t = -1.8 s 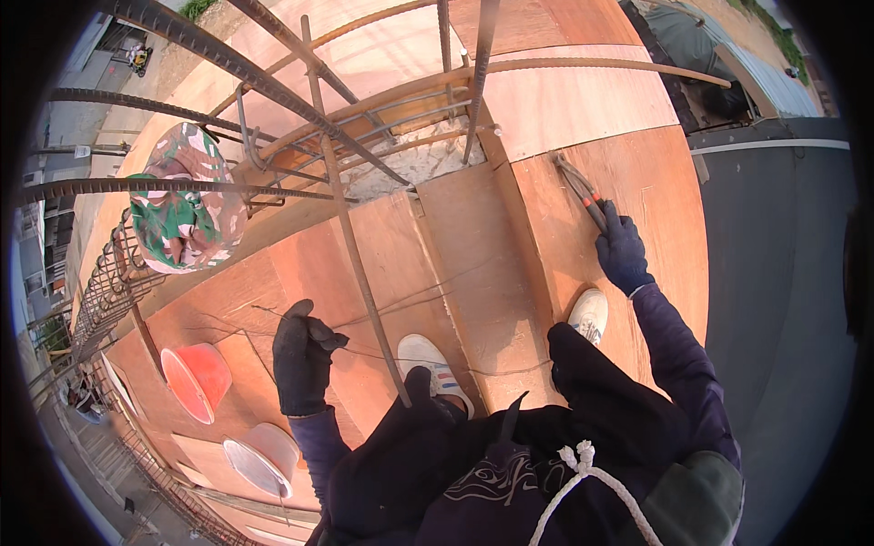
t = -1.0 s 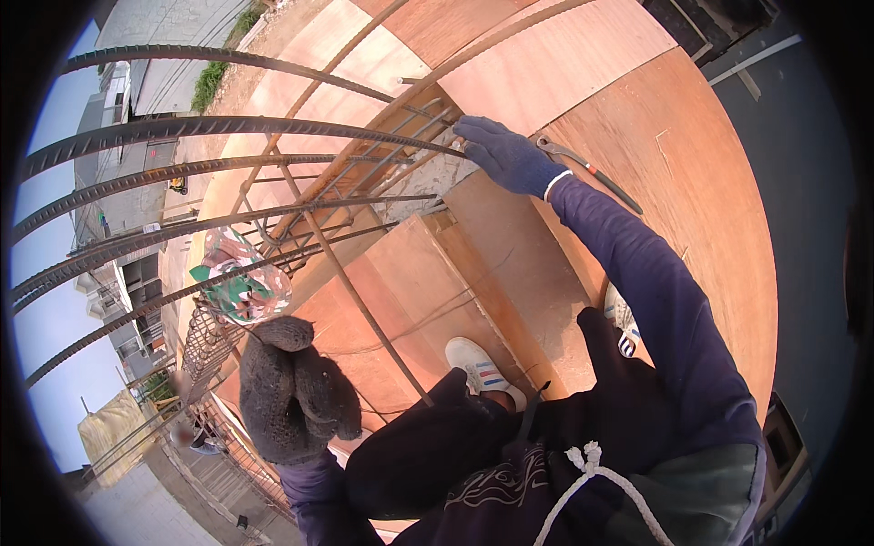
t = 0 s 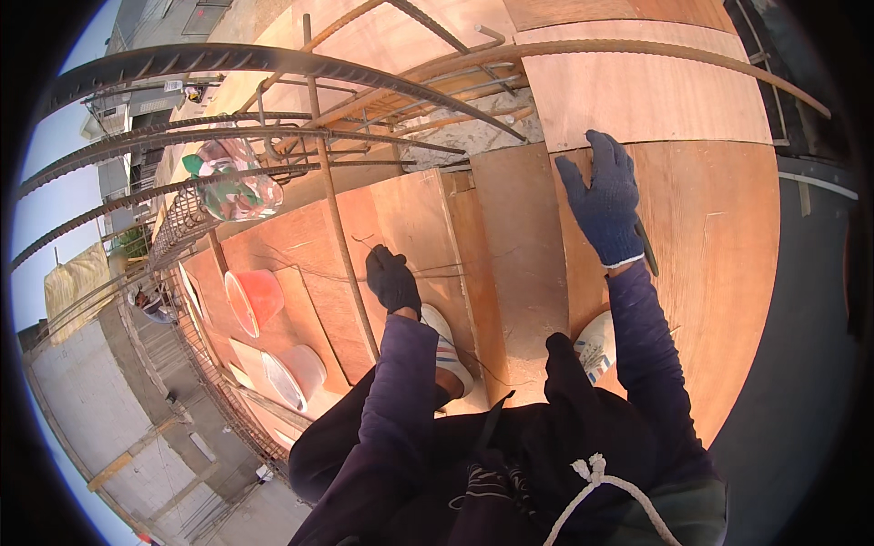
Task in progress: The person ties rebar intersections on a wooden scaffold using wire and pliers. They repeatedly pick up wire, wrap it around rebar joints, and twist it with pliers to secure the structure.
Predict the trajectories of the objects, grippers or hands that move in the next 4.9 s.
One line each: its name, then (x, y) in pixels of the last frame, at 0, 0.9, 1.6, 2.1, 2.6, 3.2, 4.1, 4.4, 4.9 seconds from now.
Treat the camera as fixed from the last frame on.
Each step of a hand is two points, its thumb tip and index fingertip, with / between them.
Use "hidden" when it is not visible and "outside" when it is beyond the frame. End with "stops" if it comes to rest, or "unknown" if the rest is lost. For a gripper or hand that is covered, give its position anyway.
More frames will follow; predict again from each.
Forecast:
pliers with orange and black handles: (642, 240) (558, 209) (529, 161) (537, 156) (531, 159) (532, 167) (534, 136) (528, 154) (527, 155)
thin piece of tie wire: (399, 280) (418, 294) stops
left hand: (385, 248)/(388, 246) (531, 186)/(532, 182) (518, 157)/(516, 162) (512, 150)/(503, 152) (524, 158)/(519, 169) (531, 162)/(528, 177) (509, 118)/(520, 129) (524, 131)/(531, 146) (511, 147)/(494, 160)
right hand: (567, 166)/(591, 139) (549, 247)/(561, 238) (525, 189)/(519, 194) (524, 182)/(520, 186) (520, 177)/(511, 186) (530, 199)/(496, 200) (502, 143)/(494, 146) (513, 158)/(496, 169) (536, 188)/(540, 205)

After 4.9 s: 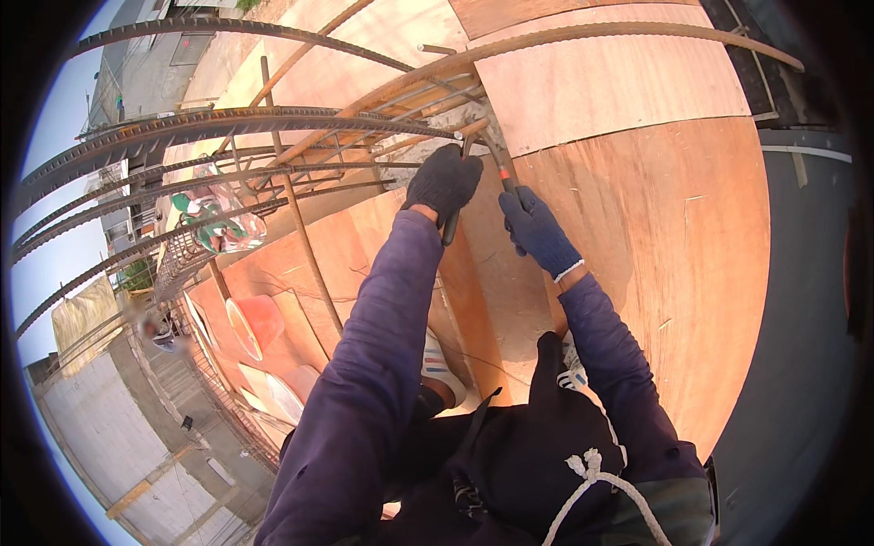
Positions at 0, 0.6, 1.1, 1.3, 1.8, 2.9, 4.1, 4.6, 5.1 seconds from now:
pliers with orange and black handles: (485, 164) (477, 167) (551, 210) (631, 207) stops
thin piece of tie wire: hidden hidden (399, 308) (399, 308) (402, 299) (450, 291) (472, 291) (490, 268) (518, 240)
left hand: (473, 157)/(460, 172) (472, 156)/(469, 172) (500, 239)/(498, 233) (458, 274)/(440, 273) (406, 293)/(409, 296) (459, 274)/(460, 273) (465, 261)/(468, 256) (494, 259)/(494, 257) (515, 181)/(517, 183)
right hand: (503, 195)/(510, 211) (492, 190)/(496, 208) (572, 239)/(581, 257) (656, 232)/(665, 249) (665, 227)/(676, 229) (459, 87)/(460, 81) (465, 127)/(468, 116) (462, 126)/(467, 115) (530, 248)/(514, 246)

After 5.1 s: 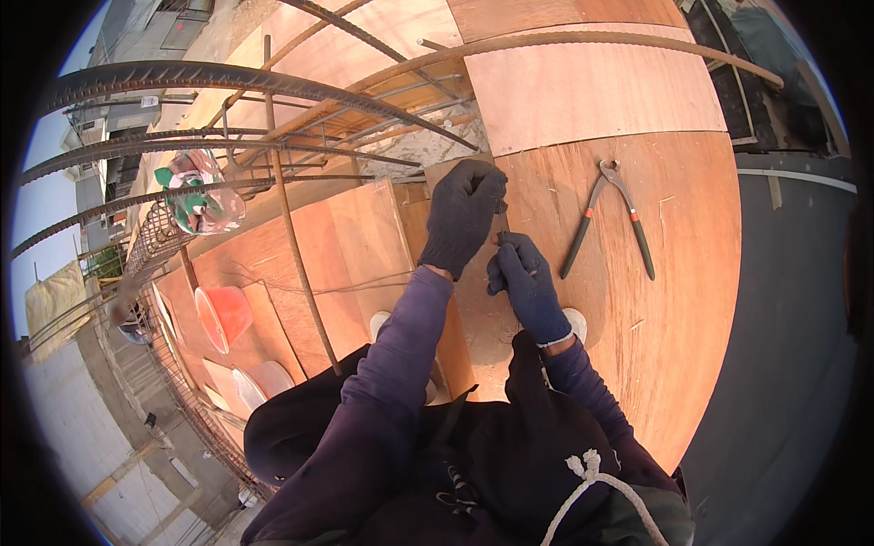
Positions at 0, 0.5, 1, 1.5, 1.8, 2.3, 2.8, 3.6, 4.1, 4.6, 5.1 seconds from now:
thin piece of tie wire: (500, 229) (625, 150) (616, 150) (552, 118) (548, 103) (576, 131) (528, 263) (512, 244) (501, 246) (501, 231) (474, 232)
left hand: (498, 176)/(499, 179) (440, 183)/(441, 184) (468, 168)/(463, 168) (399, 121)/(399, 122) (411, 105)/(407, 96) (463, 128)/(436, 121) (534, 202)/(547, 206) (504, 207)/(522, 208) (499, 207)/(515, 208) (493, 209)/(508, 207) (476, 206)/(489, 202)
right hand: (508, 242)/(493, 240) (635, 169)/(631, 164) (629, 163)/(627, 151) (561, 126)/(562, 118) (558, 112)/(560, 110) (584, 144)/(583, 138) (539, 302)/(544, 299) (284, 523)/(263, 504) (294, 535)/(275, 518) (289, 531)/(272, 514) (456, 267)/(478, 226)

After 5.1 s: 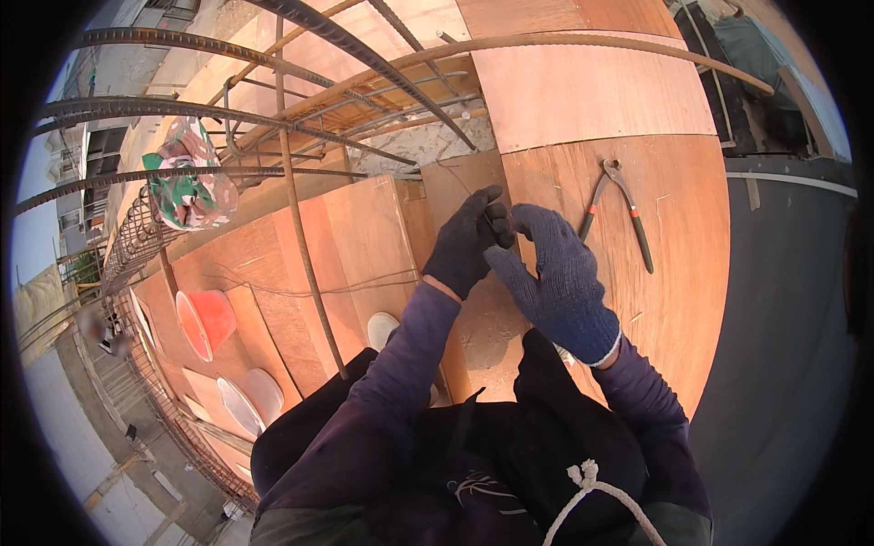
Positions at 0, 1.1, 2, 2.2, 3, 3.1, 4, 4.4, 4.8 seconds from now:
thin piece of tie wire: (489, 225) (565, 211) (511, 212) (501, 209) (499, 203) (491, 206) (515, 186) (501, 204) (508, 206)
left hand: (485, 201)/(497, 197) (504, 198)/(510, 187) (505, 215)/(515, 229) (495, 216)/(504, 232) (467, 192)/(473, 187) (453, 187)/(458, 183) (478, 195)/(482, 198) (469, 178)/(474, 190) (466, 159)/(479, 170)
right hand: (484, 256)/(506, 215) (588, 232)/(584, 222) (527, 221)/(524, 209) (514, 219)/(511, 209) (524, 233)/(520, 225) (526, 257)/(521, 248) (551, 234)/(546, 222) (532, 250)/(528, 236) (553, 259)/(548, 248)

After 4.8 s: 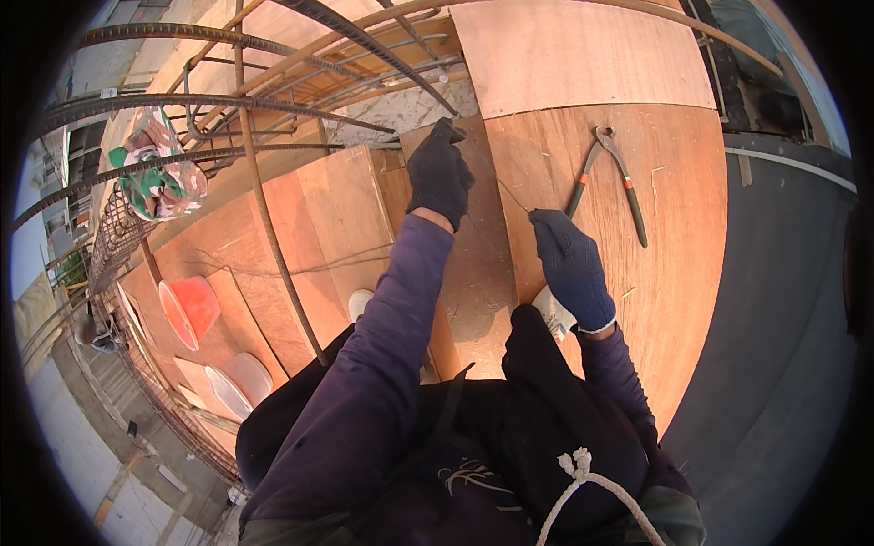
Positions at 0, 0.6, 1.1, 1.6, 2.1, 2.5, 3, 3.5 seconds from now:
thin piece of tie wire: (492, 175) (511, 139) (530, 142) (514, 139) (512, 49) (514, 100) (493, 82) (474, 66)
left hand: (446, 125)/(460, 137) (446, 99)/(463, 114) (477, 133)/(479, 114) (470, 149)/(469, 141) (502, 101)/(508, 95) (505, 36)/(512, 39) (509, 82)/(509, 76) (502, 112)/(499, 110)
right hand: (541, 232)/(536, 220) (585, 204)/(576, 194) (635, 194)/(628, 190) (606, 206)/(601, 202) (575, 163)/(571, 154) (526, 46)/(528, 41) (491, 61)/(491, 60) (492, 84)/(490, 75)

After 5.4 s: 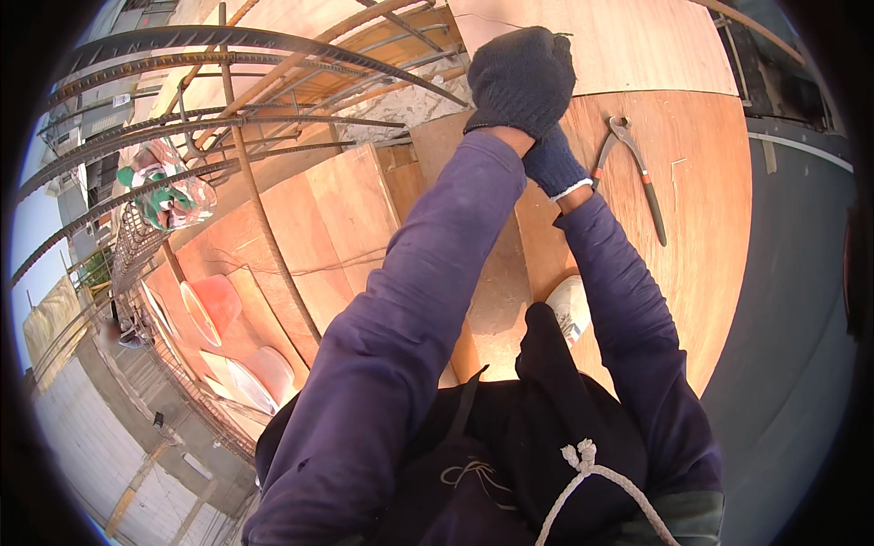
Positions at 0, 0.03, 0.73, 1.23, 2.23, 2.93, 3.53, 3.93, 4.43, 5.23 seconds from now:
thin piece of tie wire: (508, 25) (503, 28) (488, 63) (480, 66) (480, 66) (452, 63) (478, 112) (478, 122) (455, 88) (462, 92)
left hand: (568, 52)/(542, 55) (557, 59)/(535, 58) (511, 92)/(514, 104) (501, 97)/(491, 80) (510, 106)/(485, 105) (420, 113)/(432, 105) (491, 132)/(501, 133) (489, 146)/(500, 145) (449, 84)/(461, 77) (439, 75)/(461, 59)
right hand: (488, 127)/(493, 105) (488, 128)/(492, 107) (507, 62)/(511, 79) (484, 66)/(490, 60) (480, 33)/(476, 27) (468, 41)/(466, 34) (464, 86)/(467, 98) (466, 81)/(459, 95) (461, 85)/(463, 101) (473, 93)/(474, 108)

